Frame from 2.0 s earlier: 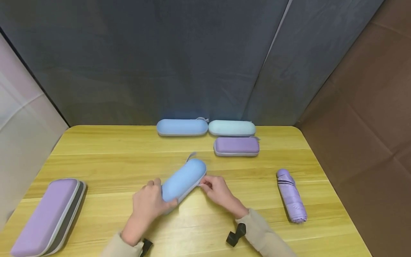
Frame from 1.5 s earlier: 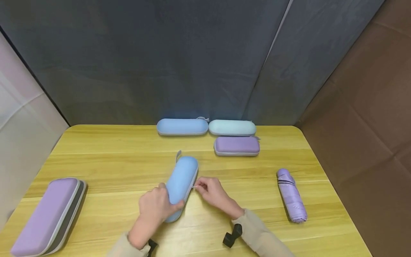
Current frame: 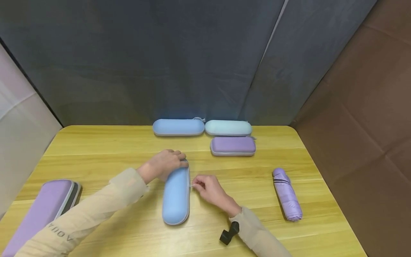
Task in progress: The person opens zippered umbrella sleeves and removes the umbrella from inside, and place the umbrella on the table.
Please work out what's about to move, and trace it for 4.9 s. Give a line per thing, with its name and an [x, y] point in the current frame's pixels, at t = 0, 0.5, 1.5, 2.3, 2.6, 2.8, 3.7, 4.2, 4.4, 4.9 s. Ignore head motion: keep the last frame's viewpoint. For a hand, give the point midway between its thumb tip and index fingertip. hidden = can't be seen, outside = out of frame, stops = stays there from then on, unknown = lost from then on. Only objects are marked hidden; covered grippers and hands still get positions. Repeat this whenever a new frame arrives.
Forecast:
light blue zippered umbrella case: [176, 192] [181, 192] [185, 184] stops
left hand: [170, 171] [166, 174] [162, 179] [161, 185] [160, 184] [159, 184] [160, 185] [156, 182] [153, 182] [154, 169]
right hand: [184, 185] [192, 196] [210, 192] [204, 190] [199, 192] [194, 194] [177, 195] [201, 176] [202, 177] [199, 188]

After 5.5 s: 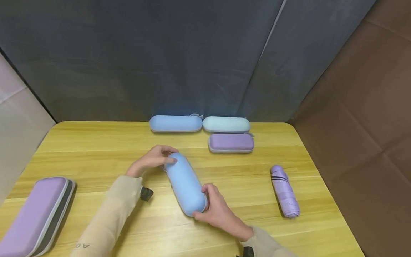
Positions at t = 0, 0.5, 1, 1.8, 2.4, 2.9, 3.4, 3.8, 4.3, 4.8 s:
light blue zippered umbrella case: [186, 184] [187, 187] [187, 189] [185, 189] [182, 189] [177, 189] [176, 190] [164, 189] [123, 199] [92, 207]
blue and black folded umbrella: hidden hidden hidden hidden [189, 189] [188, 189] [189, 190] [204, 183] [242, 183] [258, 189]
left hand: [169, 156] [177, 157] [173, 158] [174, 166] [167, 163] [161, 164] [160, 166] [145, 165] [107, 173] [83, 177]
right hand: [189, 201] [185, 208] [184, 209] [188, 192] [180, 181] [175, 178] [176, 174] [194, 167] [231, 168] [247, 173]

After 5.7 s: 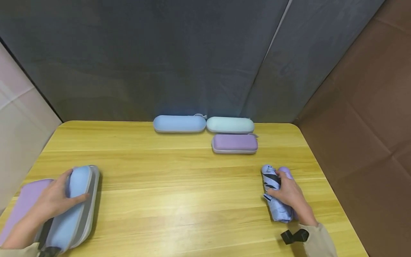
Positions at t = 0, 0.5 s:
left hand: [71, 179] [63, 181]

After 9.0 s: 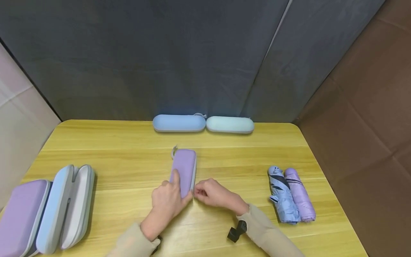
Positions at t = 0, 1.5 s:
left hand: [174, 181] [166, 164]
right hand: [188, 196] [197, 190]

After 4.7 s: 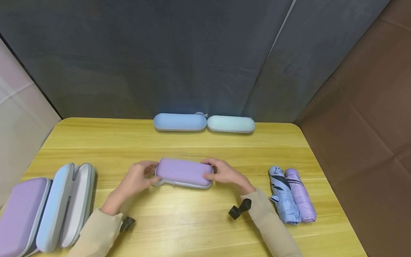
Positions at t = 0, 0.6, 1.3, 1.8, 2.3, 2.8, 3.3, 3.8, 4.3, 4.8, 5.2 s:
light blue zippered umbrella case: [67, 206] [67, 206] [67, 206] [67, 206] [67, 206] [67, 206] [67, 206] [67, 206] [67, 206] [56, 210] [52, 211]
small purple zippered umbrella case: [184, 173] [186, 179] [186, 183] [185, 182] [179, 182] [174, 182] [174, 183] [166, 182] [124, 191] [105, 196] [102, 197]
plain lavender folded umbrella: hidden hidden hidden hidden [188, 184] [186, 184] [187, 183] [196, 179] [233, 182] [257, 189] [268, 191]
large purple zippered umbrella case: [21, 217] [21, 217] [21, 217] [21, 217] [21, 217] [21, 217] [21, 217] [21, 217] [21, 217] [14, 218] [11, 218]
left hand: [151, 171] [163, 153] [178, 154] [181, 164] [166, 164] [162, 168] [161, 169] [147, 168] [109, 175] [98, 183] [94, 184]
right hand: [194, 169] [192, 189] [187, 191] [195, 174] [181, 170] [175, 167] [174, 164] [186, 160] [222, 163] [244, 169] [254, 172]

